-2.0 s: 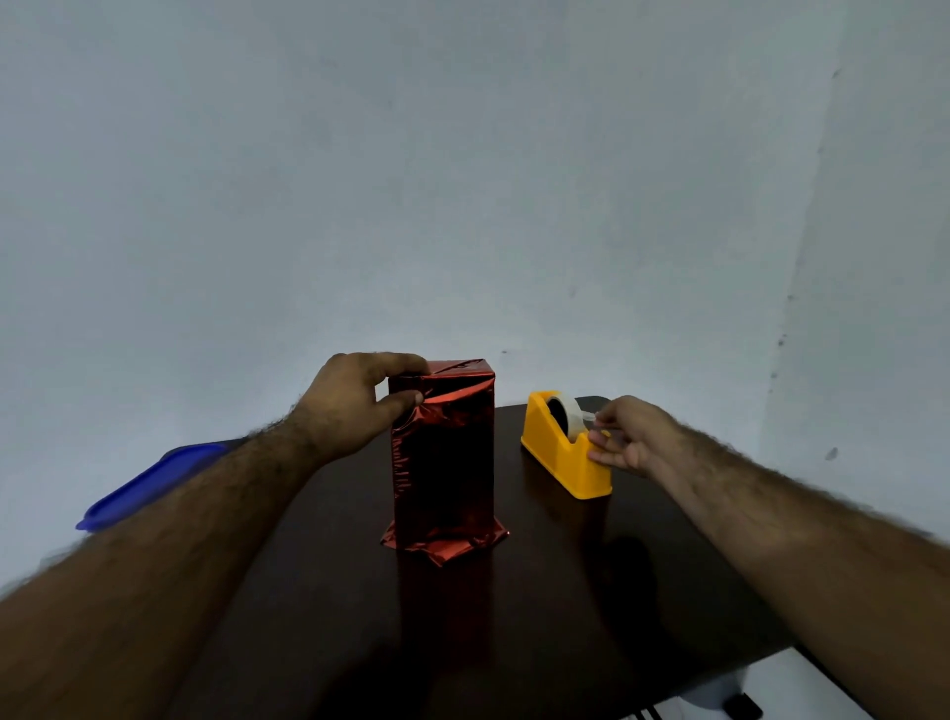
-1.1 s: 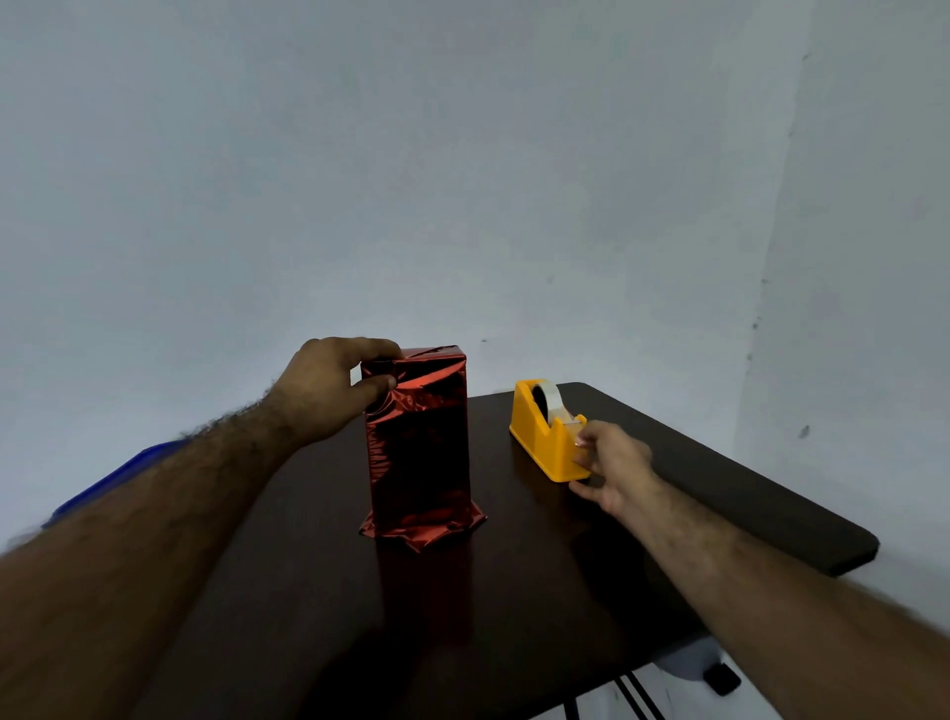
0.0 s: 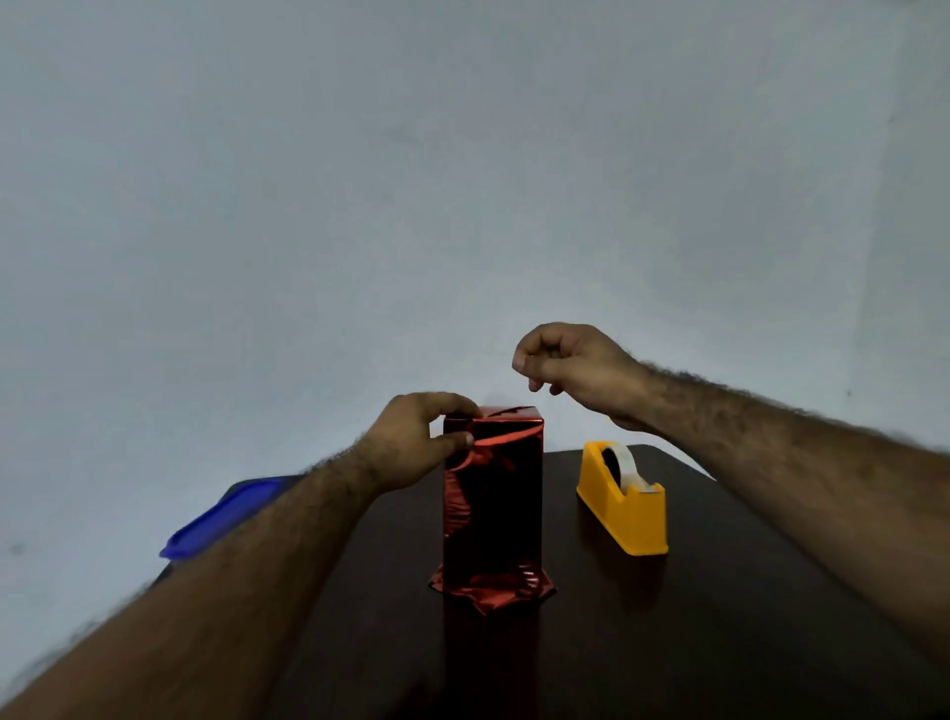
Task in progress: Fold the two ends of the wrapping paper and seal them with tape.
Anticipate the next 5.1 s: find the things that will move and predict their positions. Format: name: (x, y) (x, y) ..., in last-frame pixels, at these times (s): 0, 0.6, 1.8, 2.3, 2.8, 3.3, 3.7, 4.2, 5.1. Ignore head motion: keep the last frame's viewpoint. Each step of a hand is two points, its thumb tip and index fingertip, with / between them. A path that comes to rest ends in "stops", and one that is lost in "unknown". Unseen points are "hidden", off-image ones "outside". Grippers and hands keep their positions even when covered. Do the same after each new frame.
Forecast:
box wrapped in red foil paper: (494, 508) (492, 508) (488, 507) (492, 506) (495, 504) (492, 503) (491, 503) (503, 503) (527, 488)
strip of clear tape: (517, 374) (495, 404) hidden hidden hidden hidden hidden hidden hidden
left hand: (465, 435)/(477, 411) (466, 433)/(475, 409) (481, 396)/(449, 416) (478, 416)/(453, 402) (480, 420)/(457, 405) (474, 423)/(466, 411) (471, 418)/(474, 413) (473, 407)/(489, 415) (480, 388)/(488, 382)
right hand: (523, 364)/(522, 368) (507, 403)/(500, 408) unknown

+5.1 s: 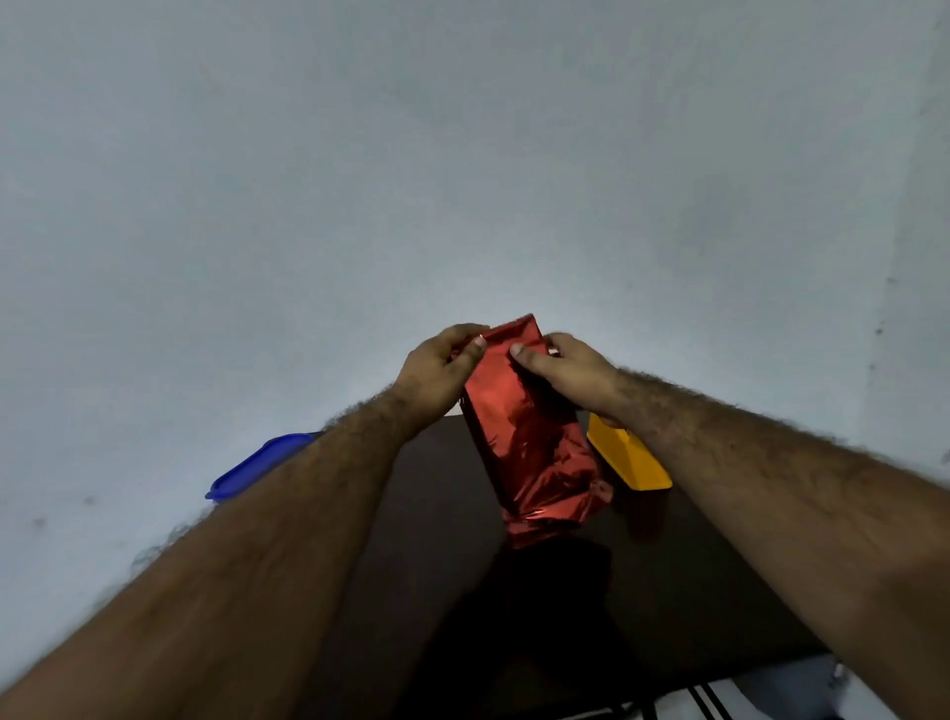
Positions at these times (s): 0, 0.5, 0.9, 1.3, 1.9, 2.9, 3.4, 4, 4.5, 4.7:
box wrapped in red foil paper: (528, 430) (500, 407) (509, 415) (509, 423) (507, 387) (504, 387) (494, 392) (506, 388) (501, 391) (518, 392)
left hand: (480, 338)/(489, 332) (422, 417)/(434, 415) (489, 417)/(437, 356) (508, 416)/(476, 362) (500, 405)/(469, 353) (499, 406)/(464, 352) (479, 413)/(464, 357) (485, 413)/(476, 371) (489, 406)/(468, 356) (462, 338)/(440, 322)
right hand: (508, 349)/(518, 355) (517, 376)/(547, 390) (514, 387)/(521, 353) (474, 331)/(492, 332) (477, 322)/(493, 322) (499, 282)/(504, 291) (533, 323)/(511, 317) (524, 304)/(516, 307) (554, 308)/(543, 314) (578, 291)/(563, 292)

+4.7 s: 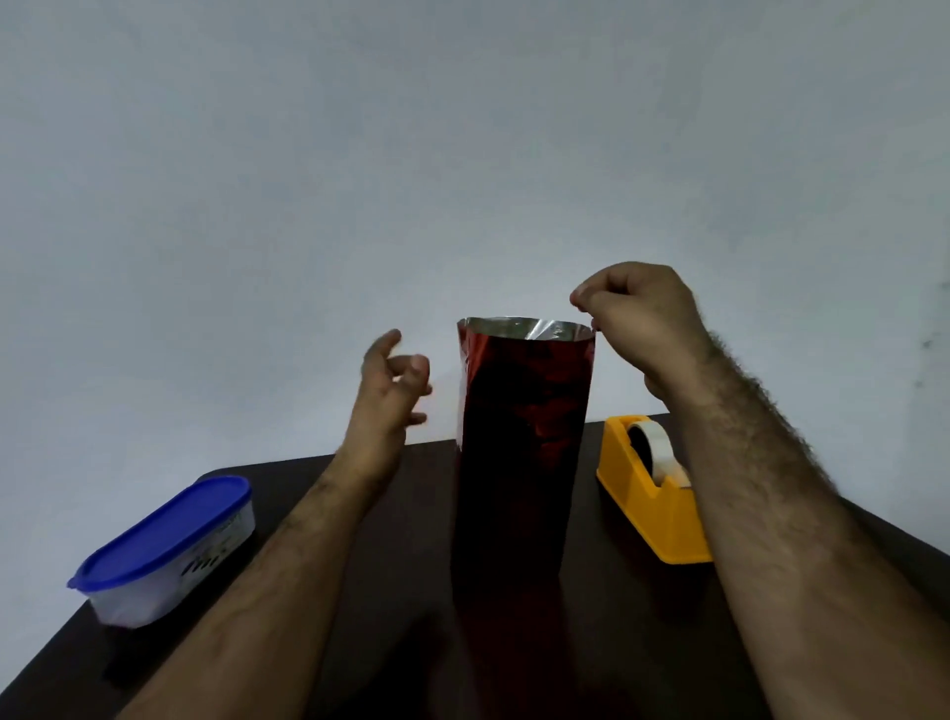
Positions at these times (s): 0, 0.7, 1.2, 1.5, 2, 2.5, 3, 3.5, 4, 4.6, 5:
box wrapped in red foil paper: (520, 451) (520, 451) (496, 467) (500, 468) (501, 465) (511, 466) (507, 469) (505, 474) (512, 475) stops
left hand: (431, 361)/(406, 334) (406, 344)/(412, 355) (412, 336)/(420, 330) (405, 340)/(404, 345) (470, 382)/(473, 374) (495, 387)/(496, 354) (483, 378)/(473, 364) (483, 399)/(475, 375) (501, 397)/(489, 374) stops
right hand: (593, 295)/(573, 297) (586, 364)/(569, 354) (537, 362)/(518, 363) (533, 377)/(521, 369) (566, 349)/(550, 333) (568, 370)/(566, 343) (561, 372)/(560, 344) (586, 340)/(550, 347) (683, 453)/(710, 459) (680, 467)/(674, 467) (692, 472)/(691, 463)

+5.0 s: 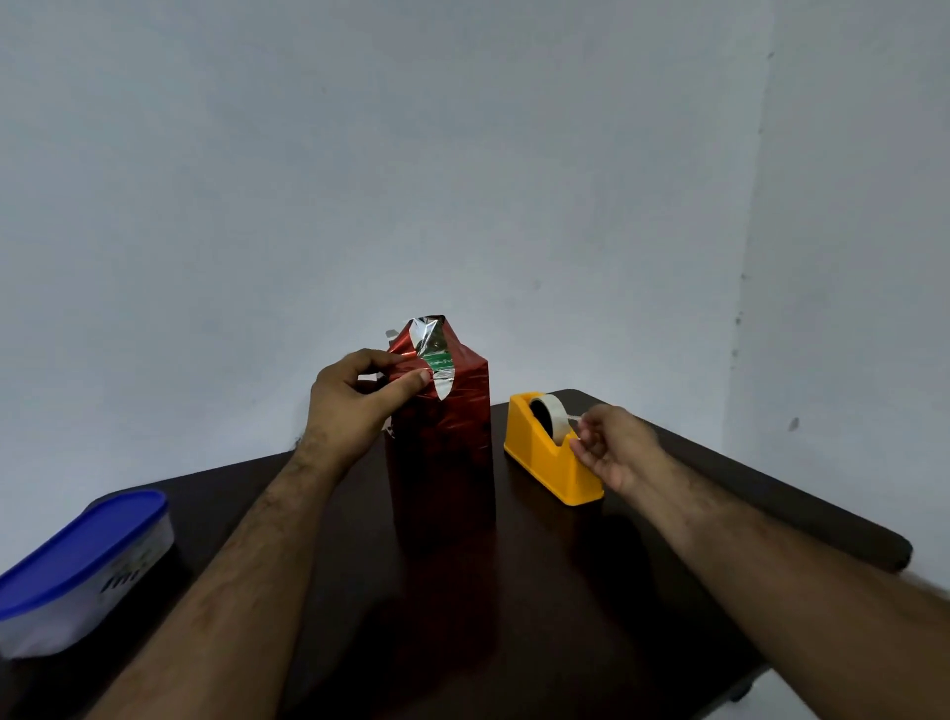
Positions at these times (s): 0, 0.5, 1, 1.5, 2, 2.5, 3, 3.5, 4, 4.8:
strip of clear tape: hidden (585, 436) (587, 446) (532, 394) (407, 331) (414, 364) (426, 359) (423, 362) hidden hidden
left hand: (422, 374)/(411, 362) (416, 371)/(408, 359) (415, 368)/(409, 360) (416, 369)/(407, 359) (416, 375)/(406, 361) (418, 374)/(408, 362) (414, 378)/(403, 362) (418, 377)/(403, 361) (401, 342)/(384, 322) (578, 448)/(557, 435)
right hand: (577, 428)/(576, 422) (589, 440)/(590, 441) (586, 457)/(593, 465) (540, 383)/(535, 390) (425, 319)/(413, 326) (411, 364)/(418, 358) (435, 363)/(439, 347) (410, 357)/(441, 330) (505, 313)/(510, 313) (580, 426)/(589, 434)

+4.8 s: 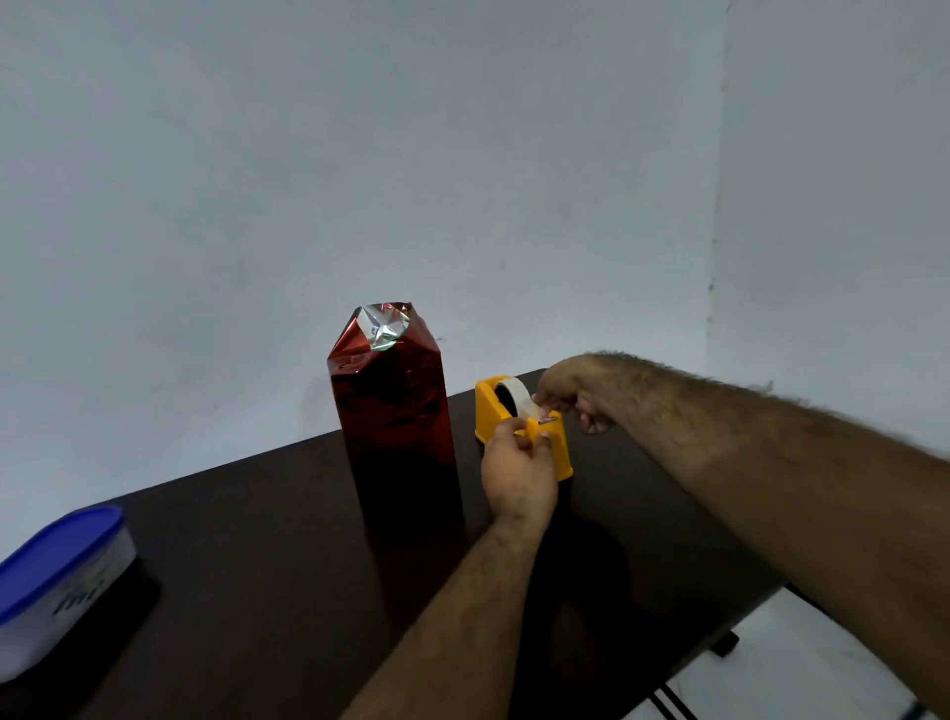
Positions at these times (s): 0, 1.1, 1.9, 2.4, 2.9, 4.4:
strip of clear tape: hidden (547, 418) (525, 395) (509, 379) (433, 345) (335, 304)
left hand: (541, 429)/(522, 418) (531, 427)/(519, 415) (532, 428)/(518, 415) (505, 387)/(507, 391) (435, 370)/(446, 374) (321, 319)/(332, 330)
right hand: (546, 407)/(553, 415) (561, 424)/(555, 423) unknown

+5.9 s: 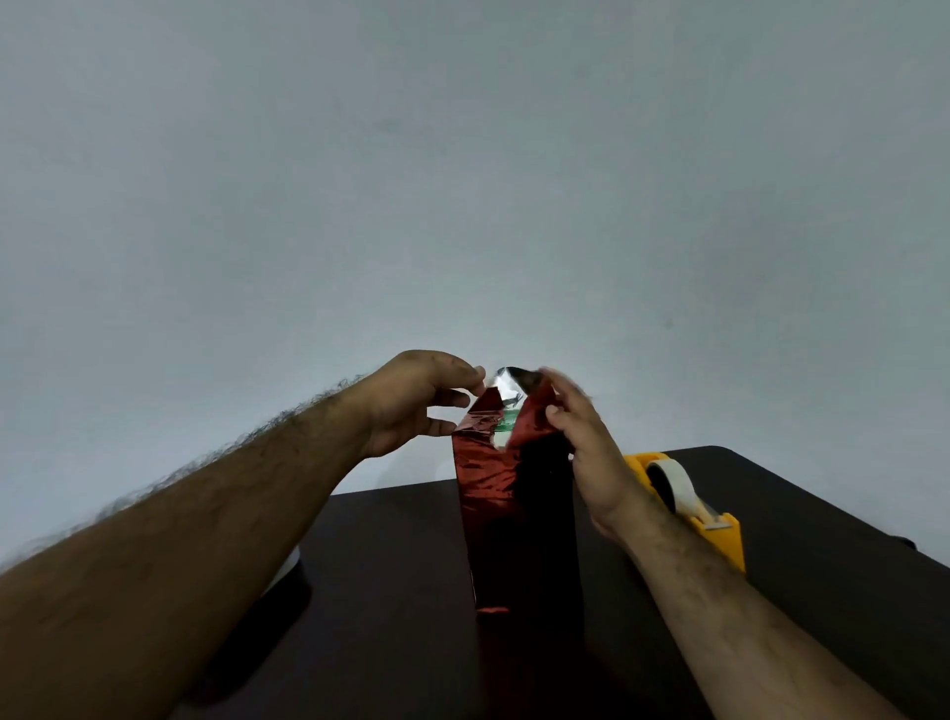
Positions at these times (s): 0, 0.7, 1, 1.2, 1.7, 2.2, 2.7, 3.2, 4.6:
strip of clear tape: (491, 379) (500, 392) (514, 405) (514, 414) (507, 424) (508, 424) (511, 420) (512, 421) hidden
left hand: (484, 376)/(482, 386) (490, 396)/(488, 403) (507, 401)/(503, 407) (516, 404)/(507, 408) (522, 414)/(500, 414) (495, 422)/(450, 403) (516, 408)/(471, 400) (483, 464)/(474, 424) (513, 410)/(524, 383)
right hand: (548, 405)/(538, 373) (542, 420)/(523, 415) (542, 427)/(524, 414) (544, 428)/(525, 416) (540, 426)/(521, 414) (540, 426)/(523, 414) (543, 425)/(526, 414) (584, 401)/(561, 383) (544, 394)/(556, 386)

